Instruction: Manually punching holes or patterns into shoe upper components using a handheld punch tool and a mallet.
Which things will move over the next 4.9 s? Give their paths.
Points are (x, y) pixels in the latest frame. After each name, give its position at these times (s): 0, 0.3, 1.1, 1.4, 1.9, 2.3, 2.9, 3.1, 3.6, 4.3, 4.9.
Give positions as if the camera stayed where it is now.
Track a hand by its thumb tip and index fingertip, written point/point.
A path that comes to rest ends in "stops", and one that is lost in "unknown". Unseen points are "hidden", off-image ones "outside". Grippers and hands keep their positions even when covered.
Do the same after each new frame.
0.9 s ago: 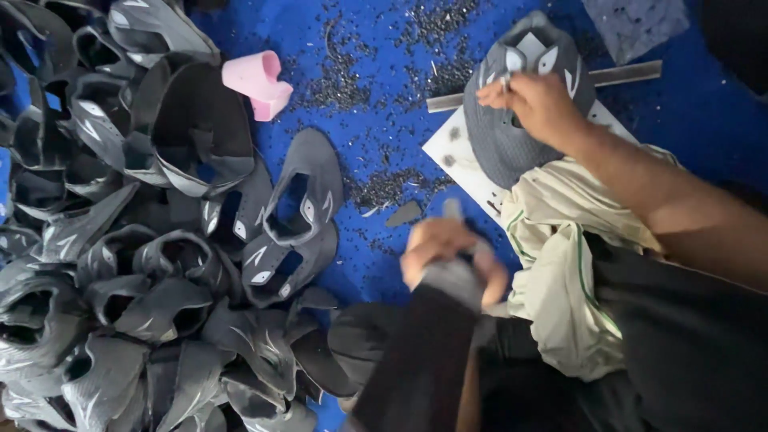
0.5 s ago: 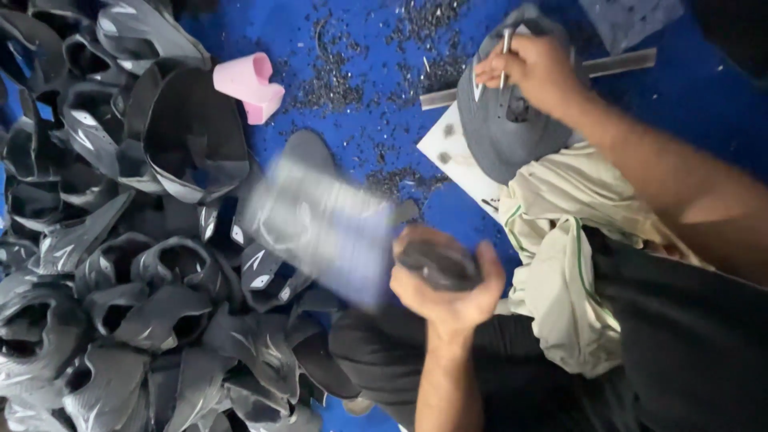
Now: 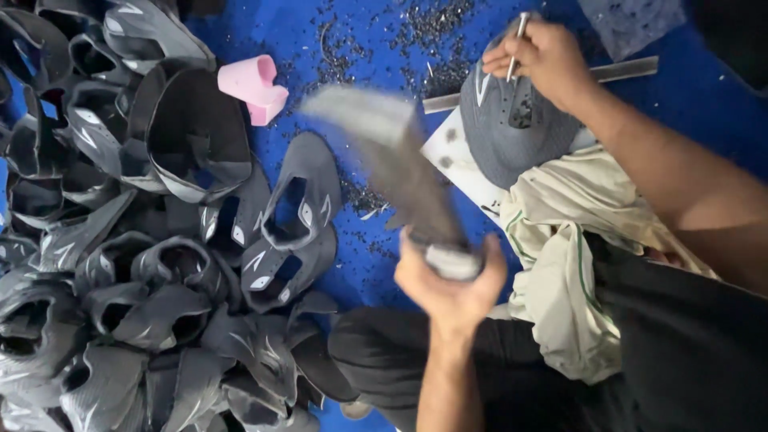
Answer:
flat metal bar mallet with wrapped handle: (410, 192) (482, 159) (465, 243) (478, 294) (478, 294) (478, 294) (478, 294) (478, 294) (478, 294) (478, 294) (465, 271)
thin metal hole punch: (516, 47) (511, 60) (579, 12) (601, 54) outside (548, 119) (532, 151) hidden hidden hidden (527, 84)
gray shoe upper with white markings: hidden hidden hidden hidden outside (537, 143) (479, 198) (525, 137) (537, 2) (502, 110) (511, 109)
left hand: (491, 237)/(451, 228) (504, 214)/(475, 204) (489, 281)/(459, 271) (436, 201)/(402, 184) (369, 174)/(375, 156) (484, 214)/(436, 175) (445, 191)/(442, 183) (482, 152)/(472, 140) (493, 20)/outside (494, 198)/(506, 162) (483, 305)/(447, 271)
right hand: (507, 43)/(501, 50) (499, 68)/(494, 64) outside/(574, 7) (572, 58)/(571, 45) outside (533, 125)/(541, 117) (519, 185)/(498, 138) (551, 135)/(532, 88) (559, 9)/outside (547, 164)/(524, 138) (517, 91)/(512, 95)

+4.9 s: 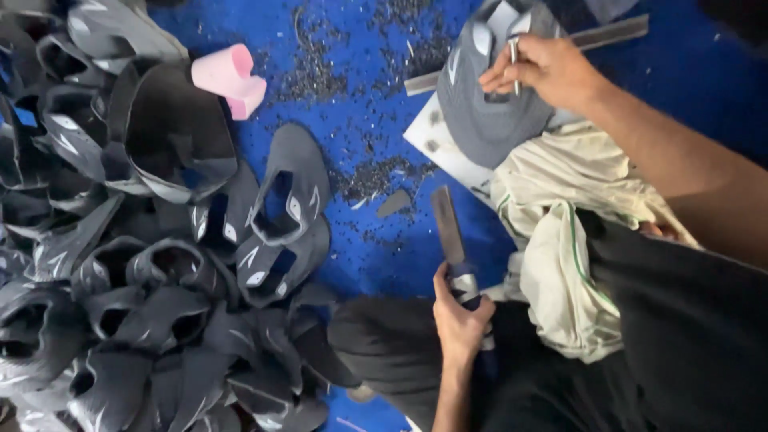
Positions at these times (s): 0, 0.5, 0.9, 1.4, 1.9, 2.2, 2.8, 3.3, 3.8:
flat metal bar mallet with wrapped handle: (460, 266) (436, 251) (419, 201) (471, 170) (487, 152) (395, 184) (459, 154) (483, 153) (361, 400)
thin metal hole punch: (515, 65) (507, 112) (512, 60) (520, 60) (509, 82) (512, 25) (529, 6) (537, 9) (473, 65)
left hand: (486, 296)/(447, 264) (503, 226)/(465, 214) (487, 253)/(455, 242) (504, 216)/(475, 206) (503, 207)/(471, 200) (489, 227)/(453, 220) (495, 214)/(460, 207) (501, 199)/(472, 186) (464, 295)/(408, 284)
right hand: (506, 73)/(501, 77) (508, 110)/(489, 101) (508, 53)/(502, 64) (510, 59)/(502, 63) (509, 73)/(496, 70) (506, 24)/(499, 35) outside/(516, 10) (524, 10)/(513, 6) (467, 73)/(461, 78)

